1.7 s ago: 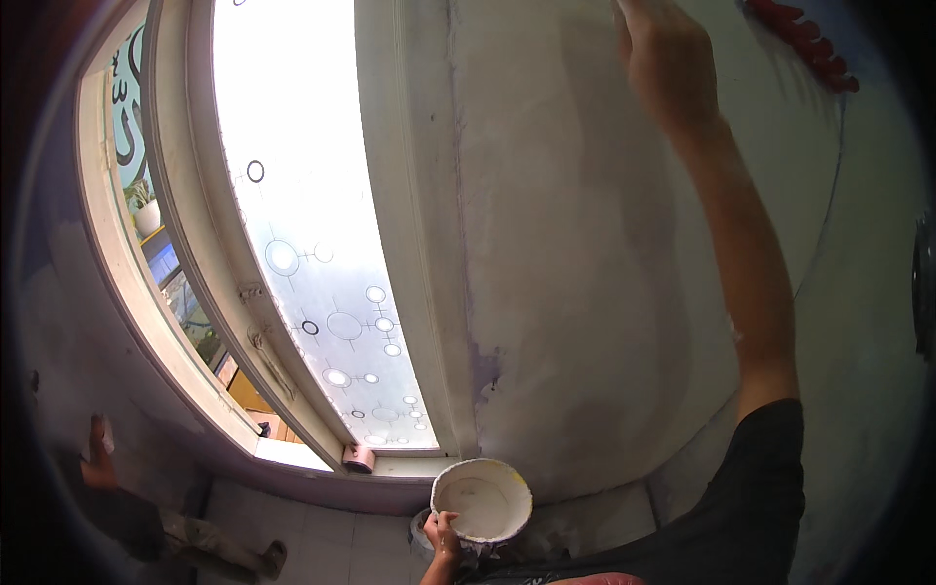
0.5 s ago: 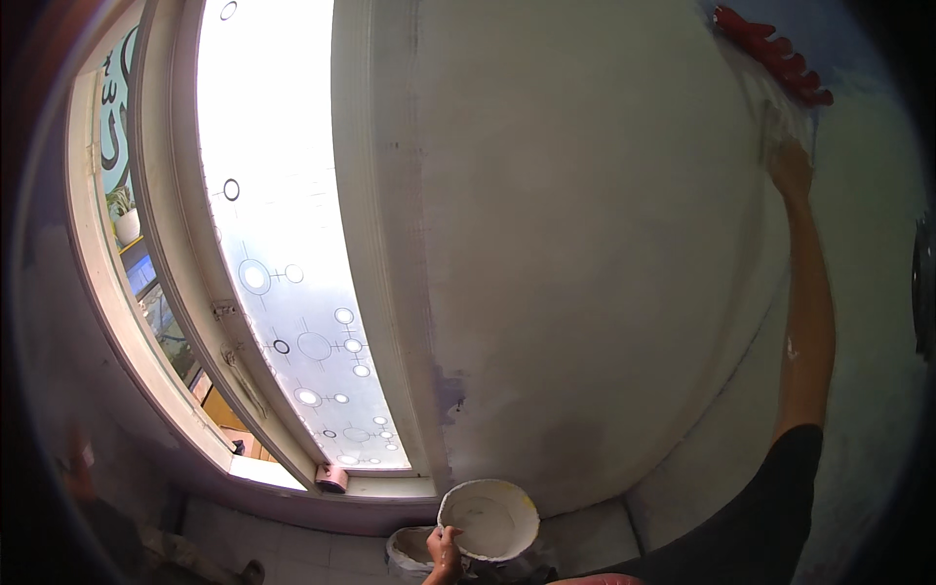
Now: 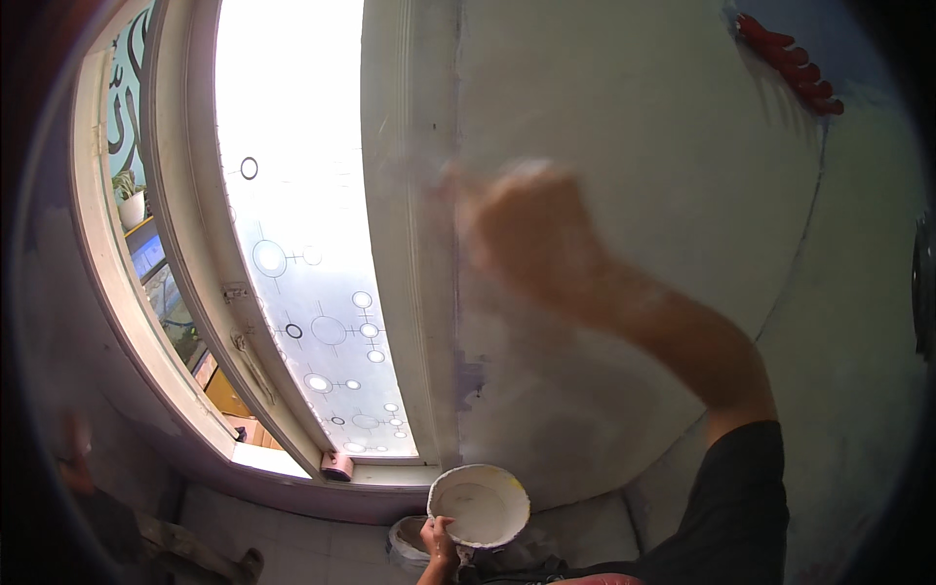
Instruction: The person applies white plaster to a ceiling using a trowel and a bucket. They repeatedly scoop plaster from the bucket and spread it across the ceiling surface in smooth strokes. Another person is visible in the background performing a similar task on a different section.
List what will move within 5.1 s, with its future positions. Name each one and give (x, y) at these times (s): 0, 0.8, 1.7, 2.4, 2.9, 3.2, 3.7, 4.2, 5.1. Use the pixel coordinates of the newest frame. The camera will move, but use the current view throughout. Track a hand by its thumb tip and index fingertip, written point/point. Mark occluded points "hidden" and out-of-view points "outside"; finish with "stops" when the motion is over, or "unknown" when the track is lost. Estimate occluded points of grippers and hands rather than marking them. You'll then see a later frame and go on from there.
white plaster bucket: (478, 506) (461, 503) (447, 510) (477, 517) (574, 470) (611, 474) (623, 474) (612, 474) (564, 490)
plaster-covered red trowel: (420, 173) outside (778, 136) (583, 356) (618, 442) (607, 472) (641, 481) (604, 481) (596, 486)
left hand: (447, 521)/(449, 523) (429, 517)/(434, 520) (414, 526)/(420, 526) (443, 529)/(443, 524) (535, 481)/(537, 464) (574, 474)/(574, 463) (587, 468)/(582, 460) (585, 475)/(576, 473) (536, 495)/(527, 489)
right hand: (498, 221)/(501, 228) (592, 35)/(607, 22) (765, 145)/(774, 148) (599, 383)/(598, 363) (635, 458)/(631, 439) (633, 484)/(619, 470) (670, 483)/(659, 475) (631, 489)/(620, 474) (613, 486)/(605, 482)

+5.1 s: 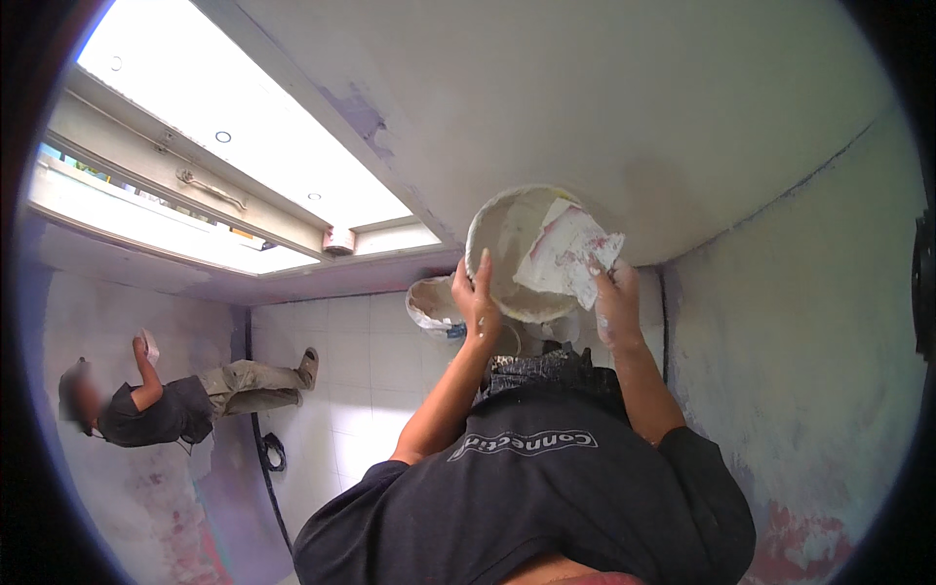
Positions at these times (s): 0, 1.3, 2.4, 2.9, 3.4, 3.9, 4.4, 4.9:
white plaster bucket: (526, 253) (388, 317) (387, 300) (382, 294) (393, 298) (385, 296) stops
plaster-covered red trowel: (566, 254) (544, 204) (511, 229) (491, 165) (567, 200) (539, 171) (506, 239) (464, 94)
left hand: (483, 258)/(483, 248) (366, 352)/(377, 336) (357, 328)/(362, 322) (353, 322)/(362, 308) (361, 324)/(367, 313) (359, 325)/(360, 322) stops
right hand: (587, 260)/(583, 251) (571, 219)/(564, 211) (525, 242)/(532, 225) (531, 168)/(523, 161) (581, 229)/(580, 212) (561, 170)/(558, 168) (519, 245)/(522, 234) (530, 83)/(503, 84)

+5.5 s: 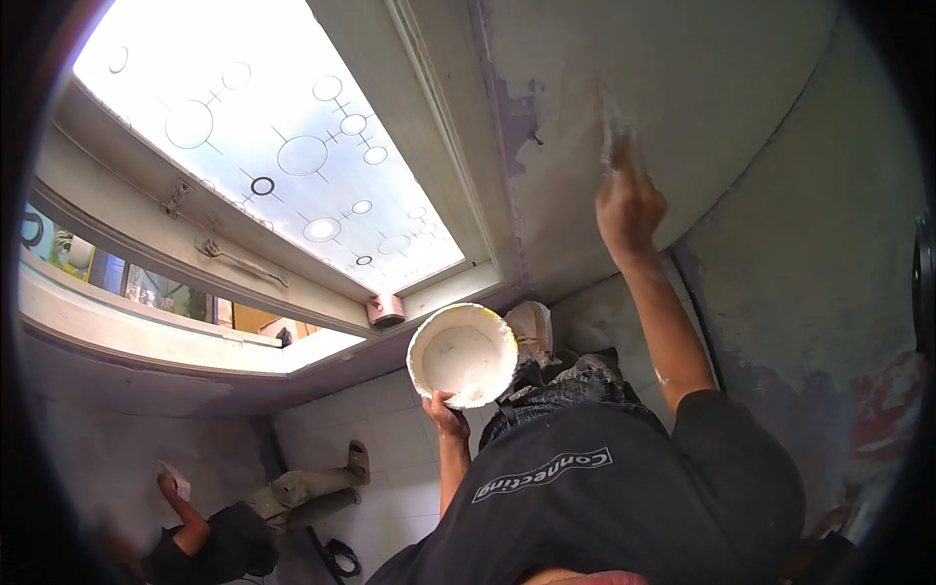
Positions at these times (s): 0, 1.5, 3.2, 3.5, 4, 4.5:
white plaster bucket: (462, 355) (474, 352) (657, 256) (674, 245) (681, 232) (682, 222)
plaster-covered red trowel: (613, 129) (583, 222) (694, 250) (695, 250) (696, 234) (684, 232)
left hand: (446, 393)/(441, 385) (456, 390)/(454, 377) (634, 287)/(615, 260) (655, 274)/(629, 245) (664, 261)/(637, 231) (668, 237)/(643, 220)
right hand: (615, 171)/(621, 140) (604, 247)/(599, 223) (705, 280)/(699, 269) (715, 268)/(708, 258) (717, 254)/(710, 246) (698, 247)/(690, 244)

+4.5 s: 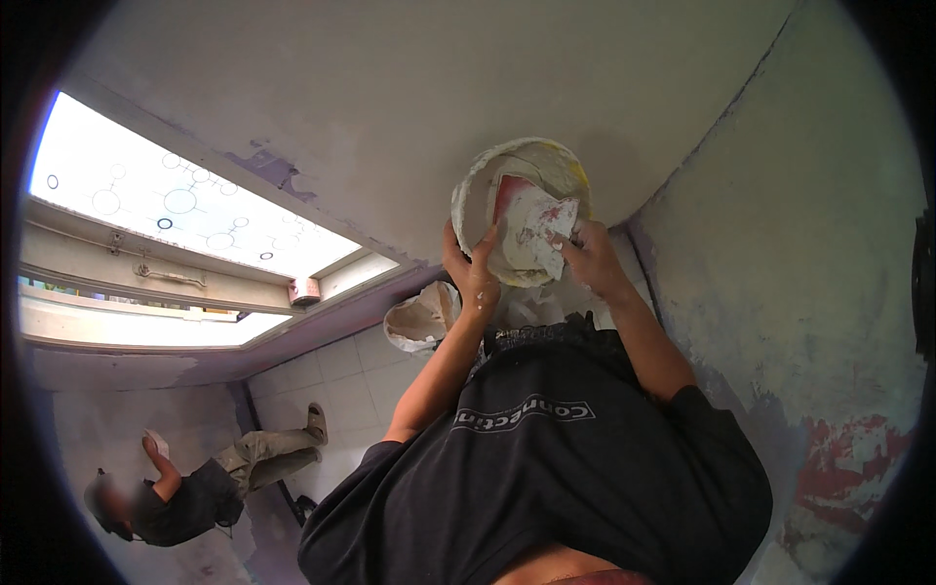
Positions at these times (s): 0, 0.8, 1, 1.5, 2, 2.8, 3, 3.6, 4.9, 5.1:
white plaster bucket: (521, 212) (421, 295) (393, 319) (353, 345) (351, 340) (350, 337) (359, 336) (351, 336) stops
plaster-covered red trowel: (532, 222) (583, 227) (550, 240) (458, 270) (477, 235) (424, 178) (449, 145) (399, 211) (396, 168) (412, 151)
left hand: (487, 234)/(471, 212) (381, 321)/(393, 307) (358, 352)/(371, 332) (325, 377)/(337, 361) (322, 370)/(337, 354) (321, 366)/(334, 352) (329, 364)/(343, 353) (321, 363)/(336, 348) (320, 359)/(336, 347) (324, 355)/(339, 344)
right hand: (550, 241)/(546, 235) (608, 239)/(599, 227) (573, 250)/(566, 241) (473, 264)/(470, 260) (494, 238)/(488, 231) (474, 173)/(460, 172) (497, 169)/(486, 155) (430, 195)/(421, 193) (430, 176)/(423, 168) (429, 199)/(439, 165)

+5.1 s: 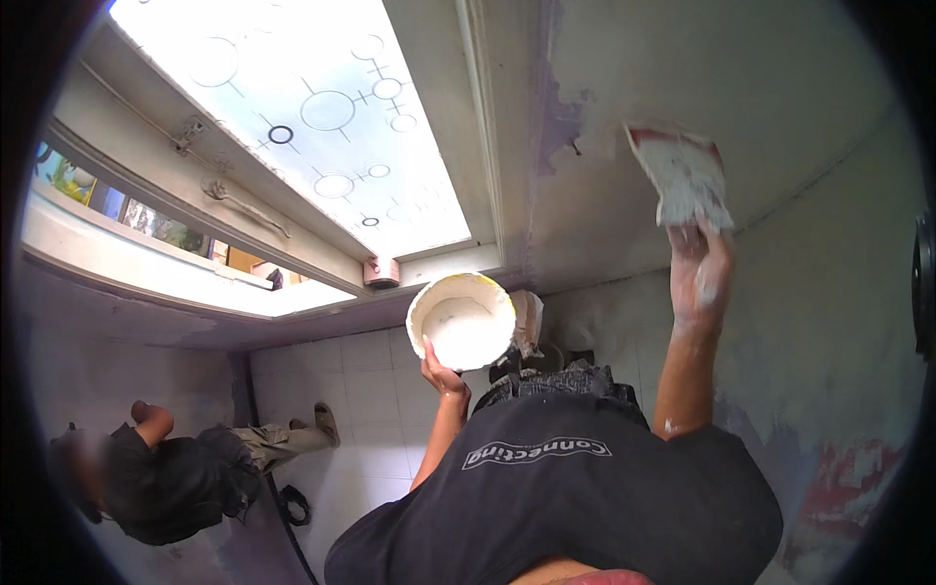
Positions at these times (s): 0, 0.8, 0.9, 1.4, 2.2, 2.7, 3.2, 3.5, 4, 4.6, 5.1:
plaster-covered red trowel: (682, 177) (566, 220) (587, 203) (623, 221) (665, 198) (587, 213) (561, 262) (579, 207) (584, 242) (688, 197) (595, 207)
right hand: (697, 218)/(694, 195) (591, 217)/(585, 211) (612, 209)/(607, 200) (635, 244)/(634, 227) (672, 231)/(667, 215) (616, 223)/(608, 216) (587, 263)/(580, 253) (618, 217)/(607, 210) (613, 233)/(605, 225) (695, 234)/(689, 217) (629, 210)/(615, 203)

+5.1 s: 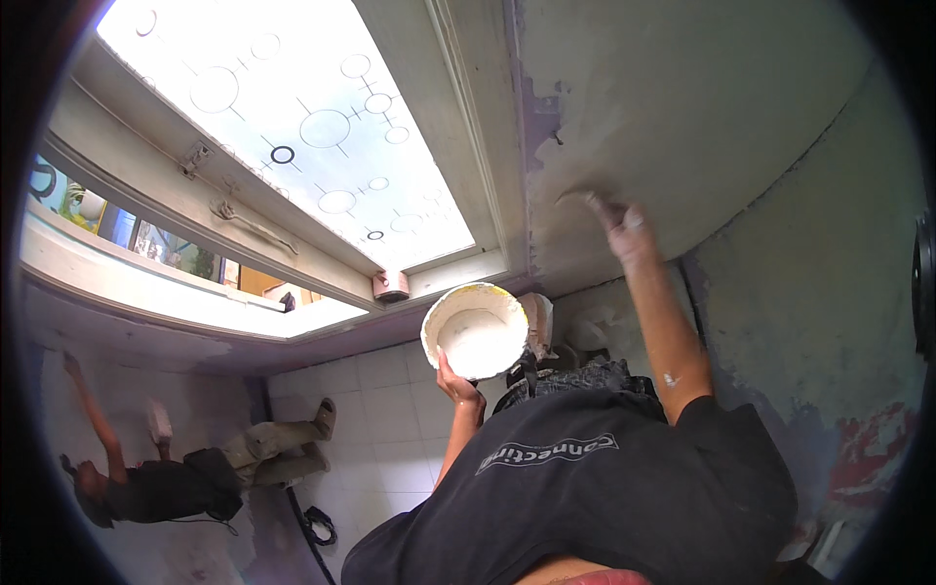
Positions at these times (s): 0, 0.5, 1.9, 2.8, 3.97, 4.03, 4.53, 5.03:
plaster-covered red trowel: (588, 200) (584, 241) (609, 153) (679, 106) (633, 181) (630, 165) (593, 130) (617, 234)
left hand: (439, 353)/(450, 343) (448, 351)/(459, 341) (427, 353)/(440, 342) (427, 350)/(441, 340) (422, 355)/(436, 344) (422, 355)/(437, 345) (418, 352)/(433, 343) (420, 336)/(433, 325)
right hand: (621, 200)/(607, 194) (618, 223)/(604, 216) (586, 190)/(598, 169) (663, 140)/(672, 126) (609, 233)/(616, 209) (614, 200)/(628, 175) (572, 165)/(592, 141) (620, 244)/(626, 229)

